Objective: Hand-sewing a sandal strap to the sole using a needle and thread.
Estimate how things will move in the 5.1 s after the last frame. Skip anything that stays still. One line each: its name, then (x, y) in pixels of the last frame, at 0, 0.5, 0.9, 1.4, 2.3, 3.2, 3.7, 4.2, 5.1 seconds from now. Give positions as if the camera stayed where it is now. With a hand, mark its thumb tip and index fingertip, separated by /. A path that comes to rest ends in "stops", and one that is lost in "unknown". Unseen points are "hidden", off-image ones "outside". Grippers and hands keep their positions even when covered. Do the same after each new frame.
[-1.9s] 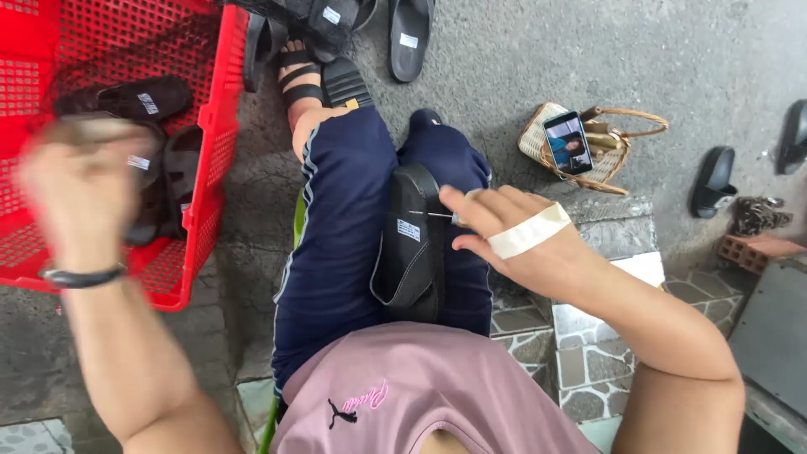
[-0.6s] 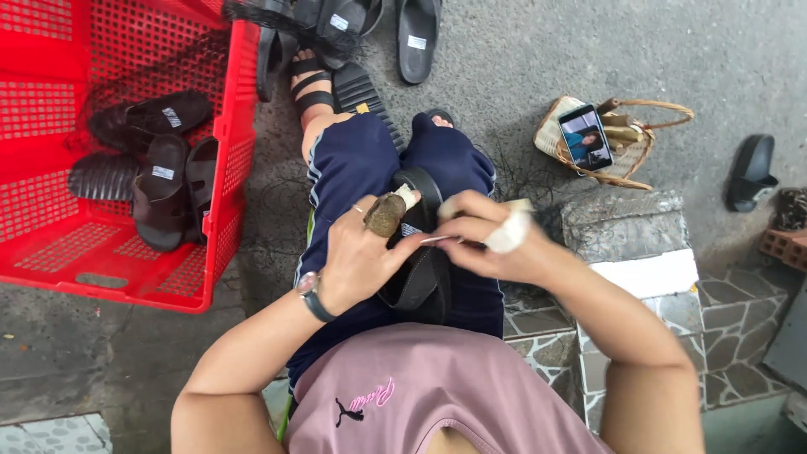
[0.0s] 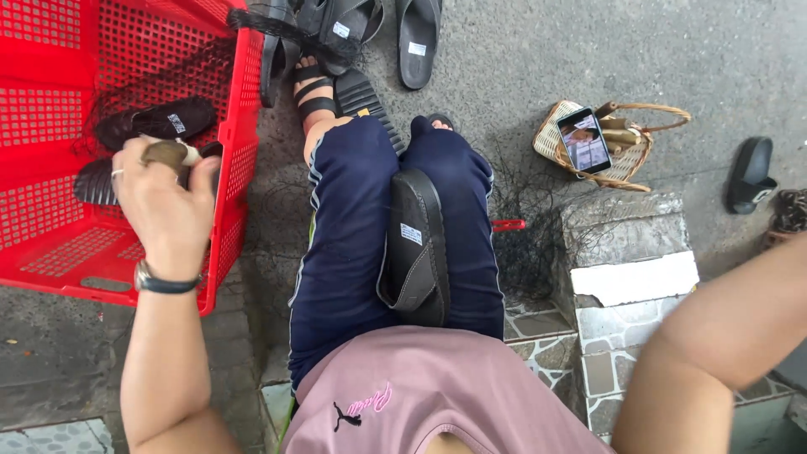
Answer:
black thong sandal: (416, 248) (412, 249) (409, 250) (405, 258) (418, 258) (415, 252) (413, 248) (409, 253) (407, 266)
wooden-handled sewing awl: (463, 240) (465, 222) (449, 222) (463, 225) (490, 231) (475, 222) (468, 217) (457, 209) (445, 215)
left hand: (212, 168)/(196, 164) (363, 169)/(348, 140) (263, 142)/(250, 148) (433, 242)/(407, 200) (432, 235)/(423, 193) (360, 223)/(350, 172) (393, 163)/(393, 180) (267, 186)/(259, 151) (428, 246)/(410, 229)
right hand: (725, 150)/(724, 139) (449, 204)/(422, 195) (451, 219)/(433, 209) (448, 218)/(419, 207) (487, 248)/(470, 213) (580, 143)/(591, 119) (450, 200)/(430, 193) (463, 208)/(439, 202) (439, 221)/(442, 216)

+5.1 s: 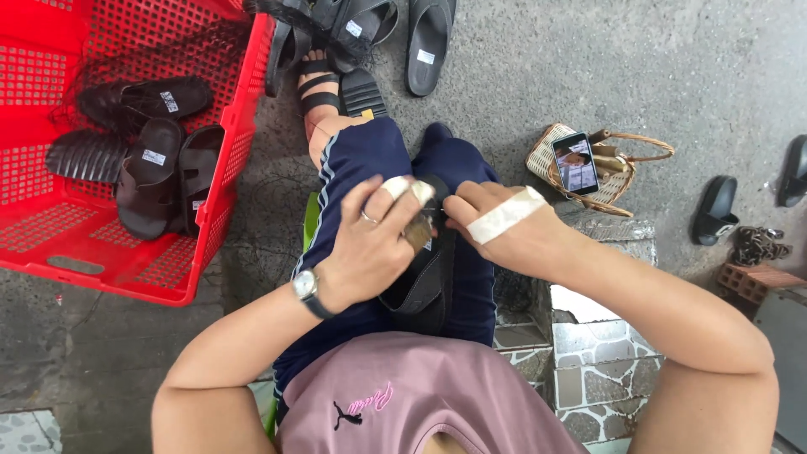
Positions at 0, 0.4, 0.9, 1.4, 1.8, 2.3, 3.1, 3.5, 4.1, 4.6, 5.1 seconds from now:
black thong sandal: (421, 255) (423, 251) (425, 251) (428, 249) (428, 246) (449, 247) (454, 226) (436, 225) (424, 230) (418, 247) (447, 237)
wooden-handled sewing awl: (462, 206) (456, 208) (460, 212) (463, 205) (472, 216) (485, 230) (485, 202) (485, 189) (464, 181) (474, 194) (483, 208)
left hand: (444, 236)/(427, 218) (427, 231)/(423, 197) (340, 187)/(356, 156) (429, 228)/(434, 224) (424, 216)/(423, 188) (451, 239)/(443, 222) (444, 201)/(408, 204) (379, 79)/(380, 100) (270, 155)/(269, 115) (446, 237)/(418, 184) (483, 259)/(457, 181)
right hand: (454, 213)/(456, 208) (453, 219)/(445, 197) (453, 221)/(441, 200) (456, 213)/(446, 192) (478, 209)/(446, 195) (460, 236)/(452, 235) (503, 189)/(505, 137) (463, 177)/(450, 170) (472, 173)/(453, 176) (467, 191)/(452, 195) (490, 208)/(483, 205)

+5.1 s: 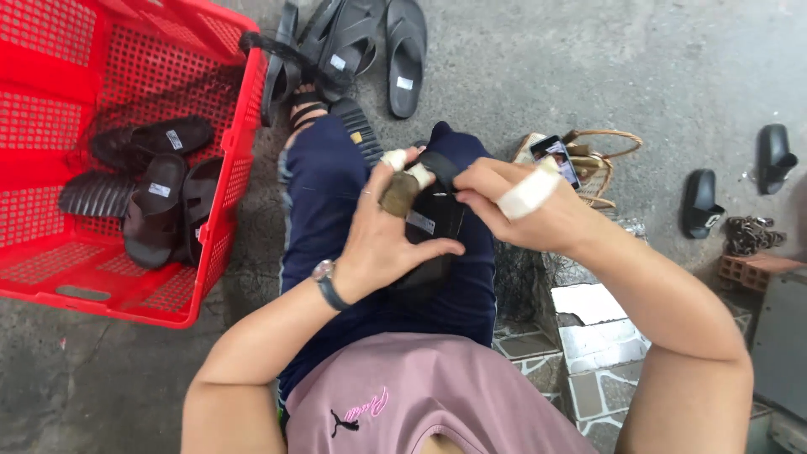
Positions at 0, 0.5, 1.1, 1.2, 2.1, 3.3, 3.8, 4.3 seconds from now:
black thong sandal: (429, 227) (396, 215) (399, 205) (394, 204) (412, 186) (401, 203) stops
left hand: (465, 245)/(431, 174) (401, 238)/(403, 200) (399, 249)/(381, 228) (390, 238)/(380, 225) (433, 227)/(424, 181) (232, 149)/(208, 112) (383, 160)/(381, 191) (162, 124)/(121, 129)
right hand: (465, 196)/(458, 195) (416, 237)/(419, 220) (433, 243)/(434, 228) (428, 244)/(431, 233) (467, 233)/(441, 201) unknown

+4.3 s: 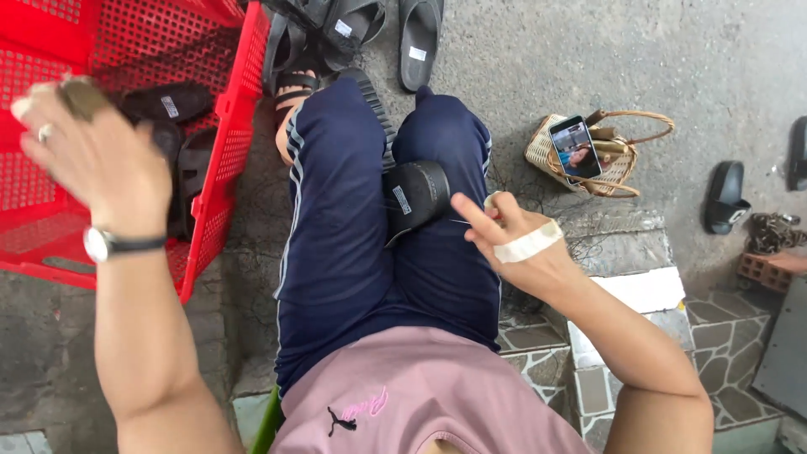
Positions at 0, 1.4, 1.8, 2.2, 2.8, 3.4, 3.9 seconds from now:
black thong sandal: (414, 198) (419, 178) (425, 187) stops
wooden-handled sewing awl: hidden (447, 195) (451, 209) (455, 211) (461, 215) (465, 235) (463, 226)
black sewing thread: hidden hidden hidden hidden (419, 214) (415, 232) (424, 229)
left hand: (161, 105)/(119, 109) (427, 204)/(417, 205) (418, 208)/(416, 190) (439, 214)/(426, 197) (405, 225)/(411, 179) (390, 232)/(379, 193) (409, 257)/(425, 203)
right hand: (470, 228)/(450, 201) (458, 204)/(446, 190) (451, 212)/(442, 195) (516, 247)/(486, 220) (445, 208)/(451, 206) (437, 247)/(443, 243) (445, 213)/(439, 205)

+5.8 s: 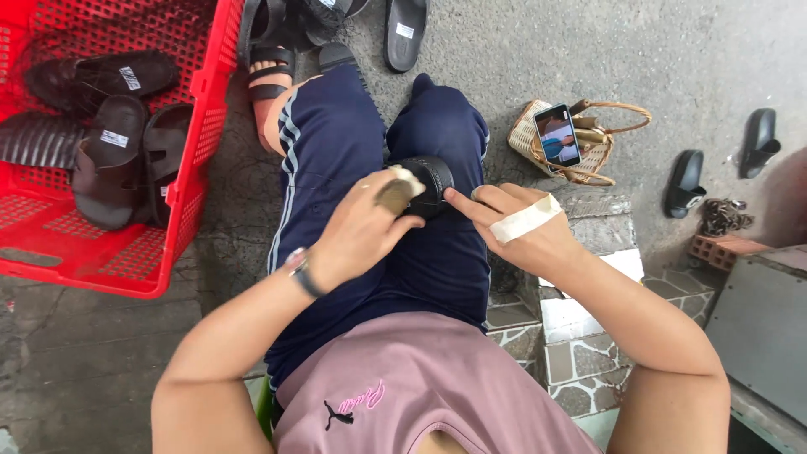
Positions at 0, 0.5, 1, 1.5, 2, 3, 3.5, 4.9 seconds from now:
black thong sandal: (425, 184) (435, 188) (437, 189) (432, 182) (418, 187) (418, 187) (429, 198) (426, 202)
left hand: (424, 218)/(415, 184) (447, 217)/(421, 198) (430, 224)/(429, 197) (426, 220)/(416, 195) (225, 133)/(202, 119) (331, 166)/(322, 155) (438, 230)/(422, 188) (425, 233)/(423, 202)
right hand: (476, 210)/(447, 194) (461, 214)/(447, 195) (473, 218)/(451, 195) (443, 229)/(434, 226) (767, 224)/(781, 181) (467, 212)/(451, 200) (473, 216)/(445, 202) (482, 225)/(448, 206)

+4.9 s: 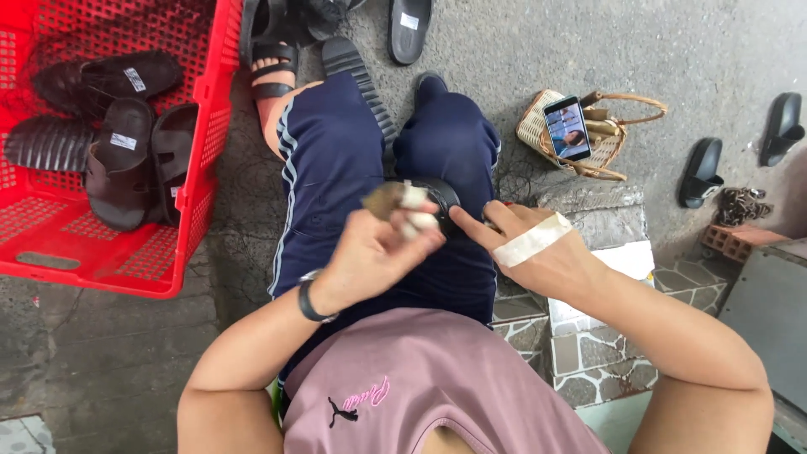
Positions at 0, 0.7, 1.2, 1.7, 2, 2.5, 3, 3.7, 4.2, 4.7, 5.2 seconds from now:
black thong sandal: (432, 204) (426, 201) (427, 204) (437, 200) (441, 199) (451, 203) (468, 191) stops
wooden-handled sewing awl: hidden (473, 219) (473, 218) (467, 216) (472, 219) (495, 232) (493, 231) (482, 247) (476, 241) (476, 256) (522, 230)
left hand: (431, 237)/(430, 204) (435, 266)/(439, 258) (415, 268)/(414, 258) (436, 228)/(425, 202) (454, 241)/(439, 196) (453, 225)/(439, 191) (500, 258)/(494, 214) (486, 262)/(488, 240) (484, 257)/(478, 239) (492, 285)/(489, 252) (458, 242)/(459, 220)
right hand: (489, 230)/(456, 210) (464, 230)/(458, 198) (467, 224)/(463, 208) (468, 224)/(460, 205) (486, 227)/(463, 208) (477, 275)/(476, 210) (467, 237)/(508, 177) (459, 250)/(507, 184) (454, 249)/(495, 182) (451, 254)/(504, 200) (486, 233)/(514, 203)

